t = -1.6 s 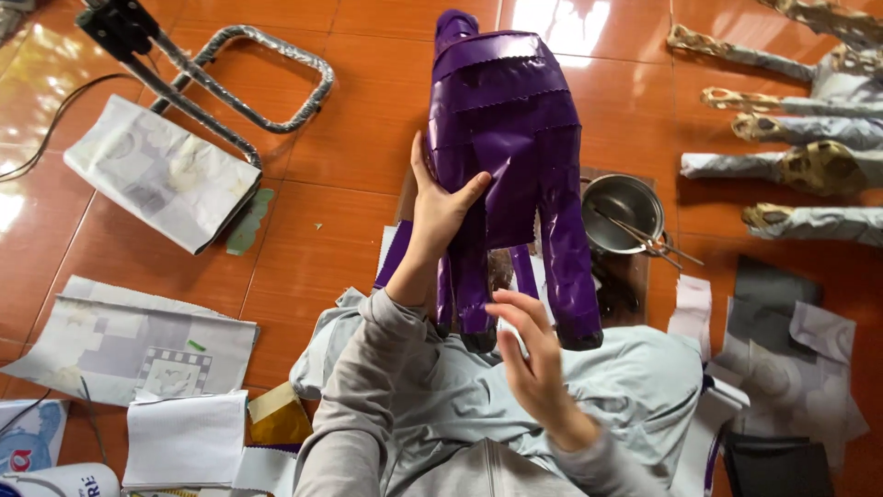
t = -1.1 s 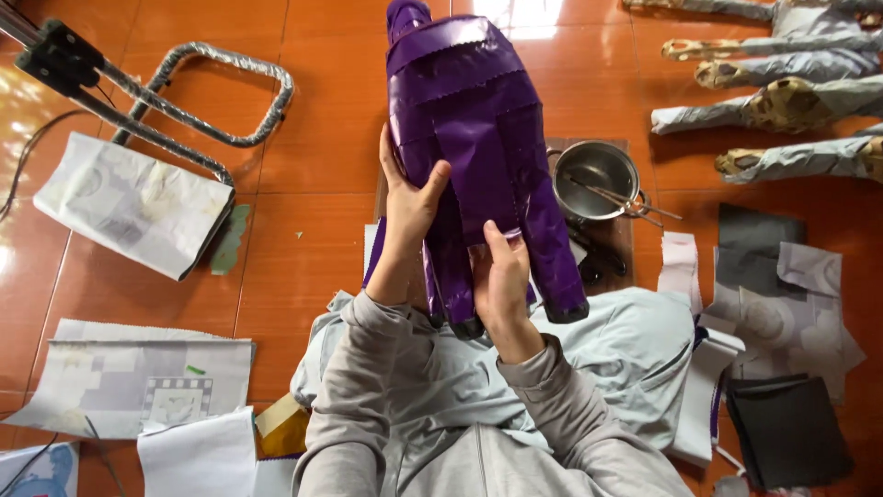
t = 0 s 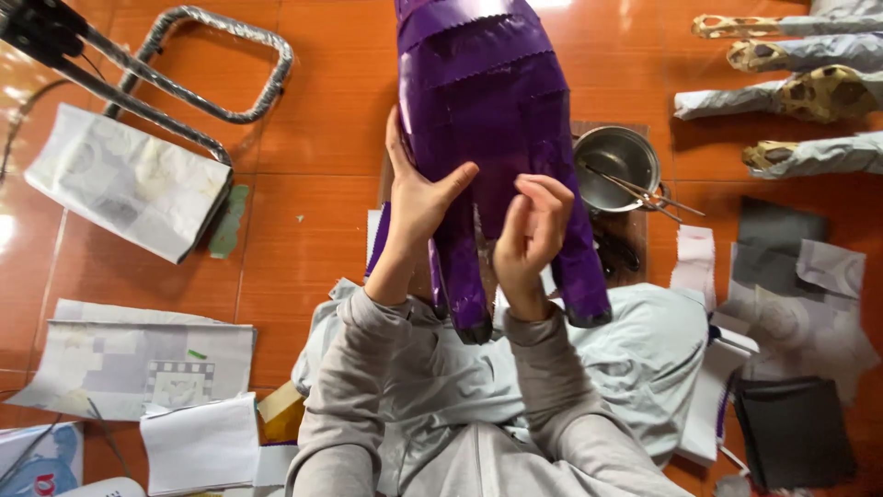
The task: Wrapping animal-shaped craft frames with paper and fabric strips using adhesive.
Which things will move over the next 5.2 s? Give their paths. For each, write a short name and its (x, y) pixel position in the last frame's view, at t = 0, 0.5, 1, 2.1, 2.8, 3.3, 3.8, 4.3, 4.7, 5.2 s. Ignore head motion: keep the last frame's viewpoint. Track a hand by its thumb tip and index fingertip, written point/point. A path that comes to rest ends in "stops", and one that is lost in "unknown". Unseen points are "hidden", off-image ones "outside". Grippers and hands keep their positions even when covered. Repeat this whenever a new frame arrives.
purple paper-covered horse figure: (483, 110) (490, 98) (484, 94) (444, 87) (446, 83) (445, 85) (446, 86) (454, 82) (465, 91) (496, 97)
left hand: (474, 166)/(393, 106) (482, 167)/(400, 104) (468, 168)/(395, 107) (435, 172)/(381, 114) (436, 169)/(438, 151) (447, 155)/(430, 146) (440, 154)/(427, 102) (446, 164)/(422, 101) (435, 244)/(411, 227) (434, 254)/(412, 235)
right hand: (523, 194)/(522, 183) (495, 196)/(489, 172) (487, 162)/(480, 145) (546, 105)/(559, 96) (477, 146)/(474, 140) (474, 142)/(467, 97) (482, 147)/(461, 86) (495, 142)/(468, 81) (489, 279)/(467, 250) (504, 340)/(479, 278)

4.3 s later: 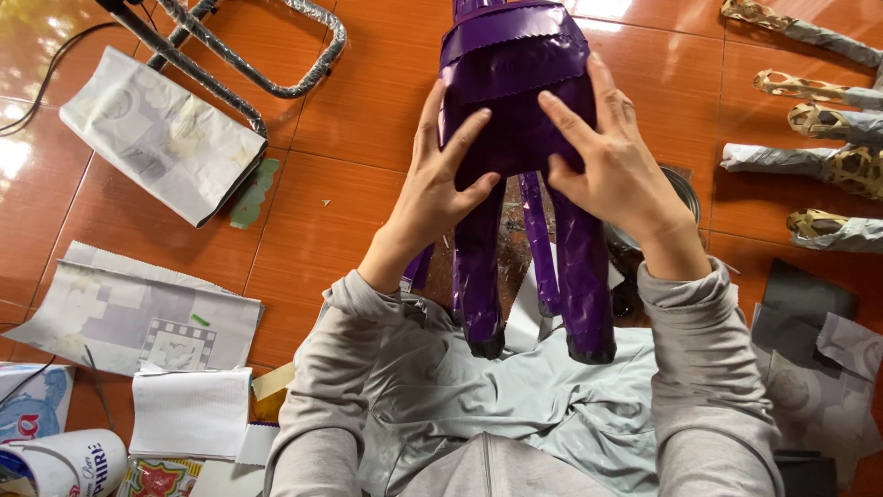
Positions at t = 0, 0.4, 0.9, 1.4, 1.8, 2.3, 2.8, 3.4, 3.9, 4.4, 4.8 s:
purple paper-covered horse figure: (517, 97) (525, 107) (556, 118) (469, 165) (476, 179) (473, 159) (483, 164) (471, 149) (478, 166) (486, 167) (483, 160)
left hand: (497, 179)/(488, 113) (458, 250)/(436, 228) (454, 259)/(436, 236) (371, 270)/(356, 252) (372, 270)/(361, 255) (329, 163)/(337, 159) (316, 147)/(320, 139) (323, 160)/(325, 144) (382, 261)/(365, 237) (378, 253)/(364, 242) (376, 254)/(358, 244)
right hand: (550, 166)/(537, 100) (514, 300)/(494, 265) (529, 370)/(509, 300) (495, 267)/(499, 262) (495, 264)/(498, 259) (491, 264)/(514, 248) (515, 251)/(516, 254) (505, 240)/(509, 234) (504, 249)/(519, 239) (505, 251)/(523, 238) (503, 277)/(541, 241)

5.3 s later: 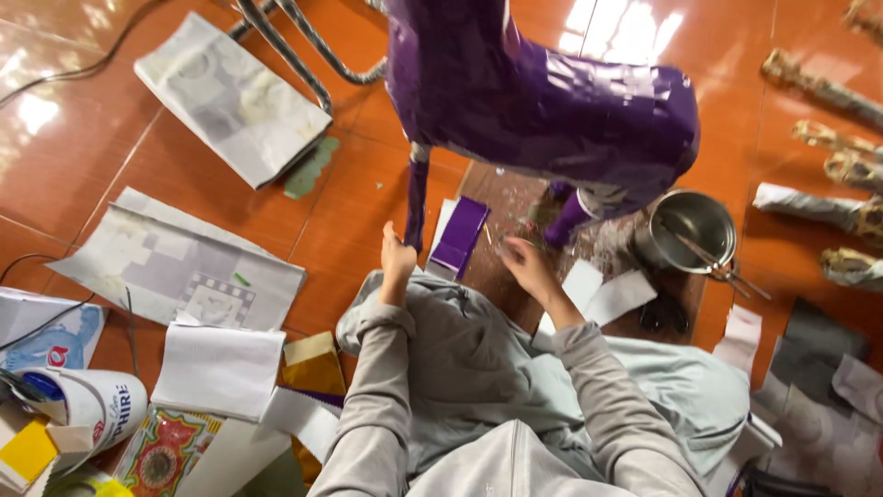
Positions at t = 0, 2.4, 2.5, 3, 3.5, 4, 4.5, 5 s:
purple paper-covered horse figure: (538, 110) outside outside stops
bamboo horse frame partly wrapped in grey paper: (862, 235) (862, 235) (862, 235) (862, 235) (862, 235) (862, 235) outside outside
left hand: (407, 238)/(389, 219) (503, 257)/(496, 254) (502, 253)/(496, 250) (507, 260)/(500, 254) (541, 424)/(554, 406) (546, 456)/(559, 440) (546, 469)/(553, 457) (550, 414)/(550, 385)
right hand: (501, 256)/(507, 238) outside outside (490, 425)/(483, 408) (565, 439)/(547, 421) outside unknown

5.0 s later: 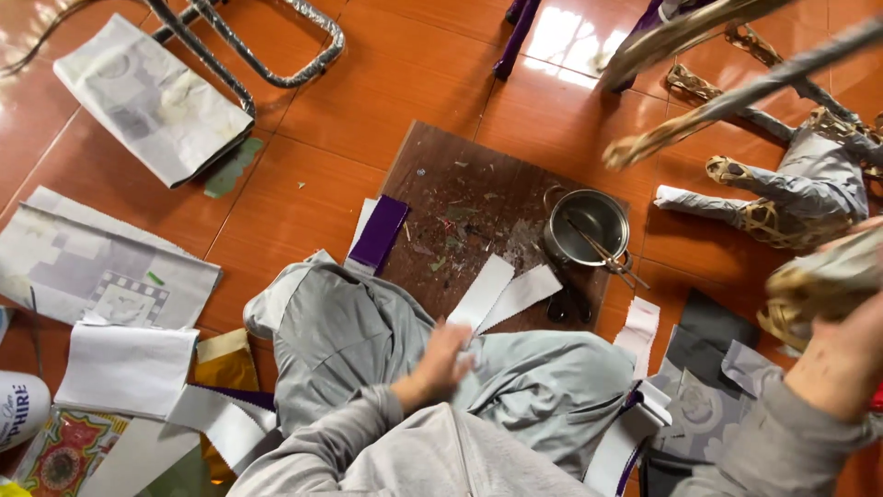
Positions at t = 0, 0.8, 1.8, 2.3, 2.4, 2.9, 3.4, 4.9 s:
bamboo horse frame partly wrapped in grey paper: (848, 179) (481, 58) (483, 162) (480, 153) (490, 165) (488, 169) (489, 173) (465, 144)
left hand: (471, 354)/(470, 326) (390, 216)/(375, 194) (359, 216)/(346, 206) (360, 211)/(350, 203) (361, 214)/(349, 205) (362, 222)/(352, 213) (362, 219)/(353, 210) (380, 189)/(374, 158)
right hand: (872, 247)/(857, 234) (547, 243)/(555, 217) (463, 245)/(470, 239) (487, 258)/(499, 240) (479, 255)/(492, 243) (492, 227)/(522, 221) (496, 224)/(522, 214) (456, 258)/(461, 248)

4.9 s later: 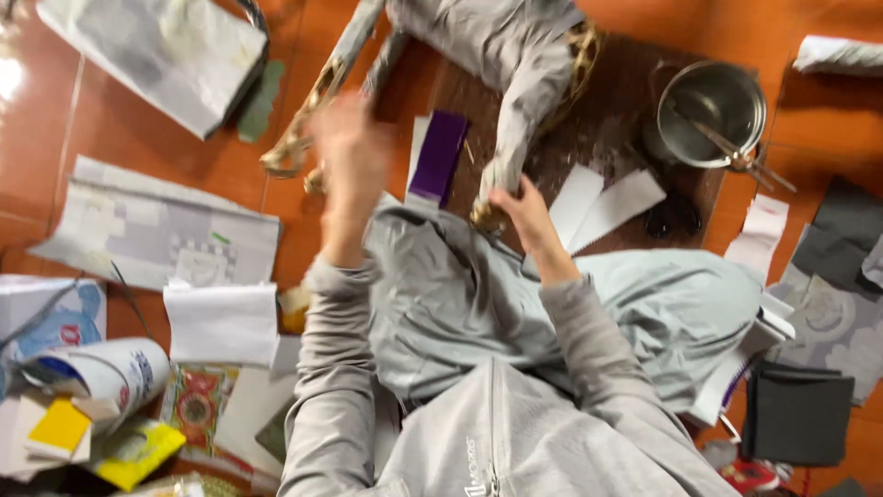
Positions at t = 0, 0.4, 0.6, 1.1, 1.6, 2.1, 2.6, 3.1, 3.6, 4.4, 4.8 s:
bamboo horse frame partly wrapped in grey paper: (483, 34) (477, 61) (491, 60) (505, 51) (506, 46) (532, 18) (524, 34) stops
black paper sheet: (842, 232) (842, 232) (842, 232) (842, 232) (842, 232) (842, 232) (842, 232) outside outside (525, 241) (504, 236)
left hand: (384, 133)/(366, 96) (460, 167)/(460, 157) (470, 173)/(475, 167) (473, 174)/(485, 176) (476, 179)/(483, 172) (466, 185)/(478, 180) (572, 343)/(565, 338) (569, 336)/(560, 332) (568, 336)/(556, 332) (486, 245)/(498, 240) (473, 229)/(477, 216)
right hand: (492, 194)/(498, 175) (498, 196)/(483, 187) (498, 192)/(487, 185) (498, 192)/(489, 192) (500, 199)/(484, 196) (512, 198)/(508, 204) (749, 189)/(754, 184) (815, 236)/(832, 230) (838, 231)/(844, 234) (563, 243)/(583, 221) (544, 236)/(542, 222)

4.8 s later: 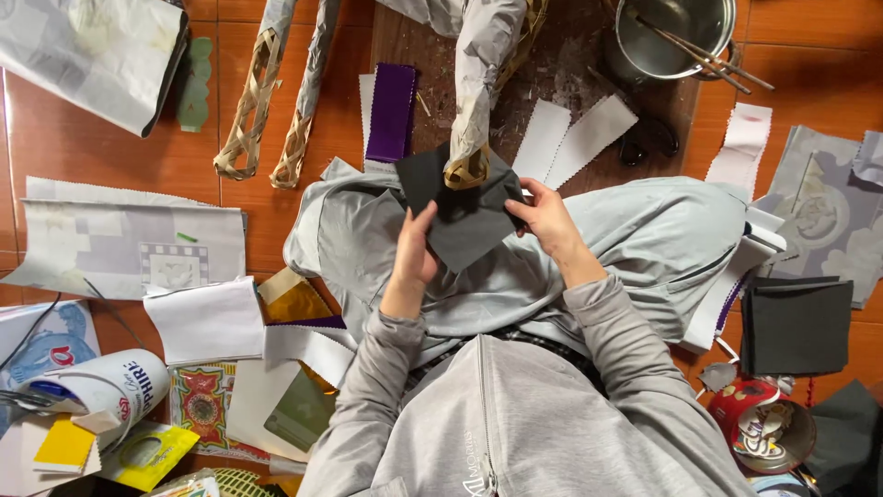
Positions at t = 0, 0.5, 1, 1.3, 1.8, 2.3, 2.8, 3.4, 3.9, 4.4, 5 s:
bamboo horse frame partly wrapped in grey paper: (455, 14) (455, 14) (455, 14) (455, 14) (446, 11) (454, 23) (463, 29) (467, 34) (473, 39) stops
black paper sheet: (462, 210) (442, 193) (449, 176) (447, 175) (468, 186) (487, 193) (490, 192) (483, 186) (478, 197) (488, 192) (489, 189)
left hand: (431, 205)/(436, 190) (415, 195)/(446, 195) (458, 199)/(438, 173) (465, 185)/(453, 171) (473, 165)/(447, 131) (489, 166)/(472, 128) (485, 161)/(473, 133) (486, 156)/(474, 133) (480, 148)/(478, 138) stops
right hand: (507, 204)/(506, 189) (520, 218)/(515, 184) (486, 167)/(490, 165) (481, 160)/(490, 162) (479, 167)/(488, 165) (526, 179)/(528, 180) (468, 207)/(450, 200) (498, 163)/(486, 152) (492, 115)/(509, 91) (544, 151)/(538, 134) (499, 196)/(501, 205)

